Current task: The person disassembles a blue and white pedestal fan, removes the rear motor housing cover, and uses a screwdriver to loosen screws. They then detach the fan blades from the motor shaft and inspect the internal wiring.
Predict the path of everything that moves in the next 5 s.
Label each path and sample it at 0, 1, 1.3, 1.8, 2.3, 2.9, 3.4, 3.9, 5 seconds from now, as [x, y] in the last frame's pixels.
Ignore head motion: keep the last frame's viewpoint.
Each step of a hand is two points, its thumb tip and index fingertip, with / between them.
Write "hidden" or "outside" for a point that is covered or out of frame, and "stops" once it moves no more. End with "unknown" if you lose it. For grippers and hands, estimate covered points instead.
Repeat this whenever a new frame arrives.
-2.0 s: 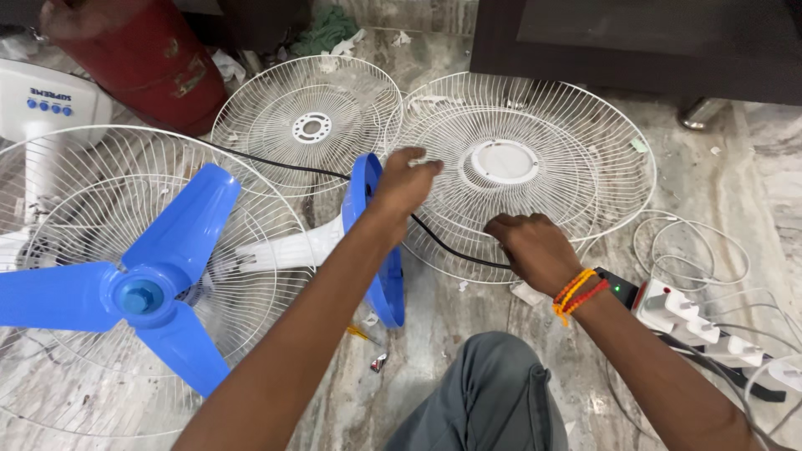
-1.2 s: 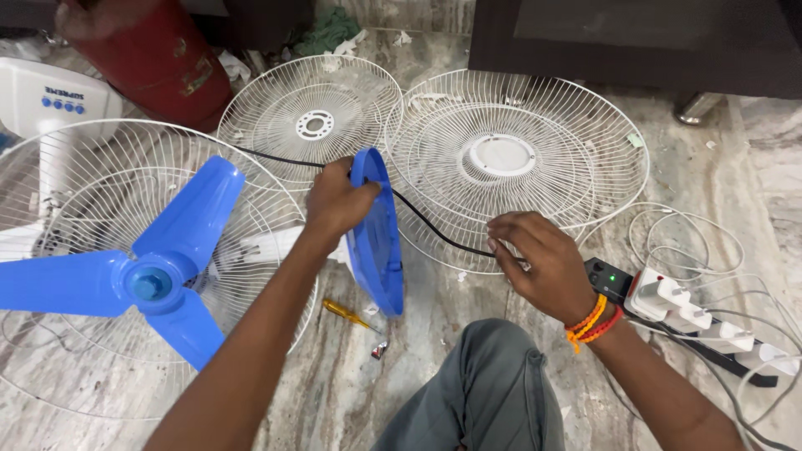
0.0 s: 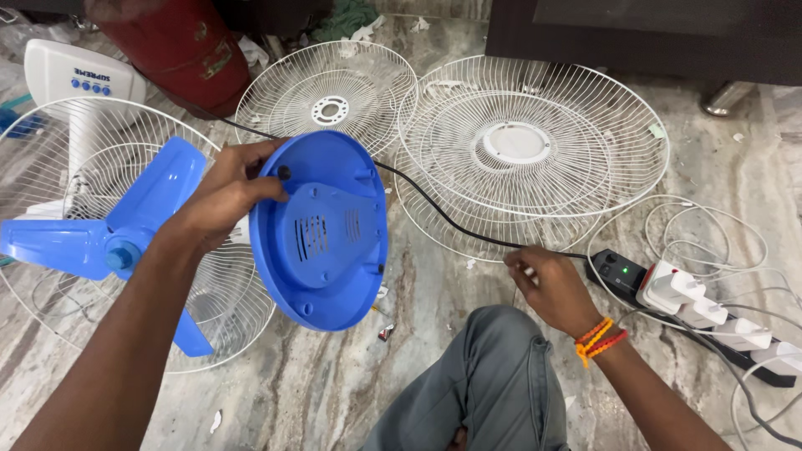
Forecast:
blue and white fan: [123, 257] [150, 259] [118, 261] [103, 258] [129, 251] [128, 261] [126, 265] [143, 279] [130, 292]
yellow screwdriver: hidden [353, 306] [342, 302] [383, 251] [365, 264] [336, 270] [330, 247] [335, 239] [79, 360]
left hand: [283, 198]/[300, 153] [125, 210]/[168, 159] [71, 211]/[119, 170] [183, 190]/[207, 139] [341, 170]/[341, 147] [283, 169]/[270, 149] [51, 301]/outside [15, 351]/[0, 343] [130, 320]/[153, 322]
right hand: [512, 270]/[508, 260] [363, 311]/[364, 300] [370, 311]/[361, 305] [394, 271]/[397, 255] [346, 265]/[353, 270] [336, 278]/[350, 263] [350, 250]/[377, 252] [357, 238]/[381, 224] [136, 351]/[148, 336]

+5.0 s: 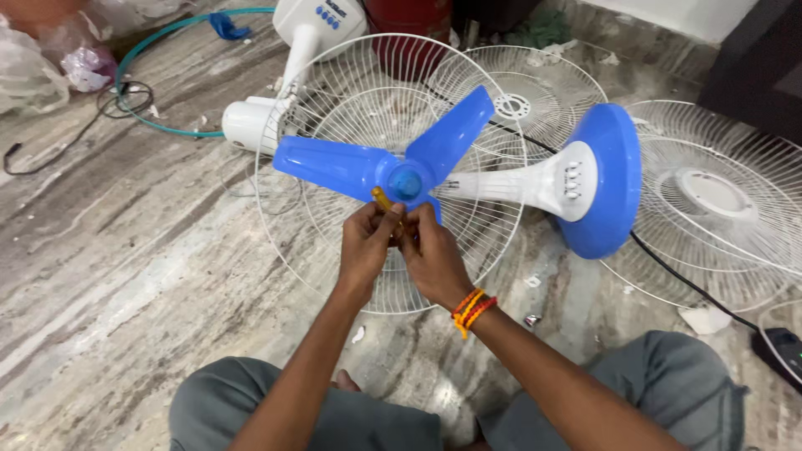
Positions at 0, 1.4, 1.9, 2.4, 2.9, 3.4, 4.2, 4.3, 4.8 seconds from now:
yellow screwdriver: [392, 214] [378, 202] [379, 202] [355, 201] [359, 190] [358, 184] [359, 193] [359, 192] [362, 188]
left hand: [399, 205]/[405, 216] [387, 210]/[386, 200] [388, 211]/[387, 203] [374, 186]/[351, 191] [382, 178]/[375, 180] [382, 177]/[374, 181] [381, 181]/[375, 183] [380, 182]/[374, 184] [386, 181]/[380, 196]
right hand: [397, 231]/[406, 224] [401, 186]/[414, 180] [404, 192]/[419, 186] [396, 187]/[421, 172] [402, 191]/[410, 177] [403, 188]/[413, 179] [395, 167]/[419, 170] [393, 164]/[413, 166] [403, 184]/[416, 180]

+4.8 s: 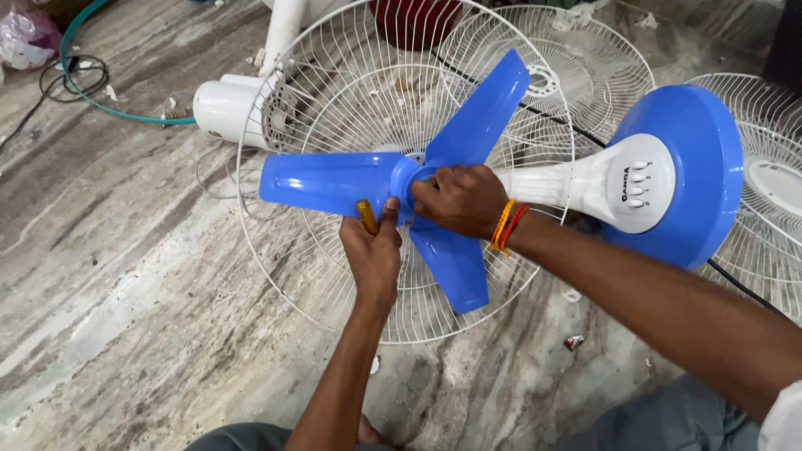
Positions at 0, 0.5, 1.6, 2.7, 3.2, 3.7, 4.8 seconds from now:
blue and white fan: [422, 185] [419, 189] [416, 188] [428, 206] [424, 200] [430, 199] [432, 193]
yellow screwdriver: [368, 219] [367, 224] [366, 223] [497, 312] [558, 310] stops
left hand: [395, 200]/[389, 221] [391, 201]/[386, 209] [392, 201]/[387, 213] [454, 277]/[442, 286] [439, 222]/[390, 197] [430, 242]/[396, 239] [442, 185]/[414, 200]
right hand: [415, 202]/[432, 196] [411, 176]/[435, 185] [414, 176]/[430, 183] [501, 338]/[504, 335] [500, 270]/[514, 273] [437, 236]/[464, 226] [439, 236]/[450, 248]

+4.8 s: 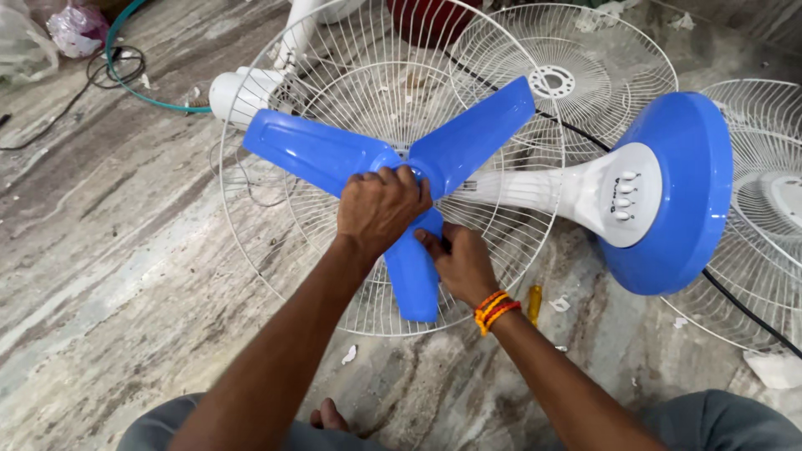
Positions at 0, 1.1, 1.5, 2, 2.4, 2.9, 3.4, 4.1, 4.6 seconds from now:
blue and white fan: [411, 188] [397, 190] [396, 187] [396, 184] [396, 185] [398, 183] [397, 181] [398, 176] [401, 172]
left hand: [423, 181]/[394, 193] [423, 184]/[383, 194] [420, 173]/[384, 192] [424, 183]/[385, 181] [431, 193]/[380, 194] [356, 196]/[376, 209] [366, 187]/[383, 221] [372, 193]/[401, 189] [383, 186]/[406, 209]
right hand: [417, 230]/[429, 244] [397, 241]/[412, 261] [405, 241]/[411, 246] [392, 241]/[406, 260] [402, 245]/[414, 255] [386, 208]/[403, 179] [393, 194]/[413, 191] [396, 159]/[419, 168] [400, 169]/[425, 181]

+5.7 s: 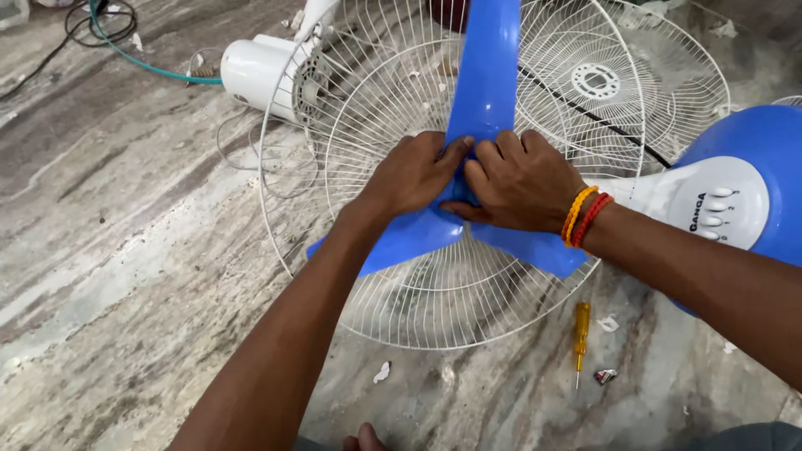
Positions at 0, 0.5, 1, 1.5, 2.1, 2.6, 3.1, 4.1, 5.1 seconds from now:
blue and white fan: [470, 188] [475, 185] [478, 188] [475, 192] [462, 205] [477, 192] [468, 179] [472, 197] [463, 186]
left hand: [469, 139]/[444, 165] [477, 135]/[451, 162] [446, 153]/[449, 191] [463, 191]/[466, 189] [475, 209]/[452, 197] [479, 231]/[465, 227] [436, 197]/[456, 214] [446, 207]/[464, 222] [443, 205]/[468, 214]
right hand: [448, 205]/[498, 176] [466, 169]/[492, 179] [502, 183]/[514, 205] [520, 216]/[517, 220] [539, 264]/[534, 264] [527, 227]/[536, 225] [458, 160]/[489, 177] [464, 206]/[490, 202] [464, 173]/[485, 187]

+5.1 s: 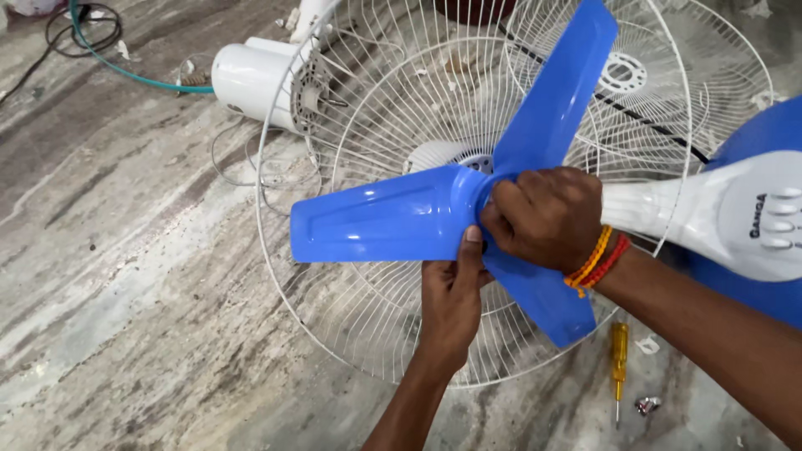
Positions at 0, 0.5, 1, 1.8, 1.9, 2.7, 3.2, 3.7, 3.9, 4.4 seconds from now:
blue and white fan: [493, 208] [501, 207] [502, 204] [496, 237] [496, 237] [496, 237] [480, 206] [483, 204] [485, 200] [481, 196]
left hand: [470, 229]/[496, 236] [473, 223]/[483, 244] [467, 201]/[473, 211] [569, 365]/[564, 338] [585, 373]/[583, 342] [606, 385]/[598, 354] [505, 209]/[458, 214] [501, 193]/[459, 215] [500, 195]/[458, 216] [503, 198]/[454, 194]
right hand: [492, 193]/[517, 208] [490, 214]/[523, 214] [487, 216]/[503, 205] [779, 357]/[622, 345] [770, 358]/[613, 350] [641, 281]/[583, 266] [537, 249]/[536, 236] [620, 257]/[635, 250] [628, 256]/[651, 240] [590, 345]/[610, 345]

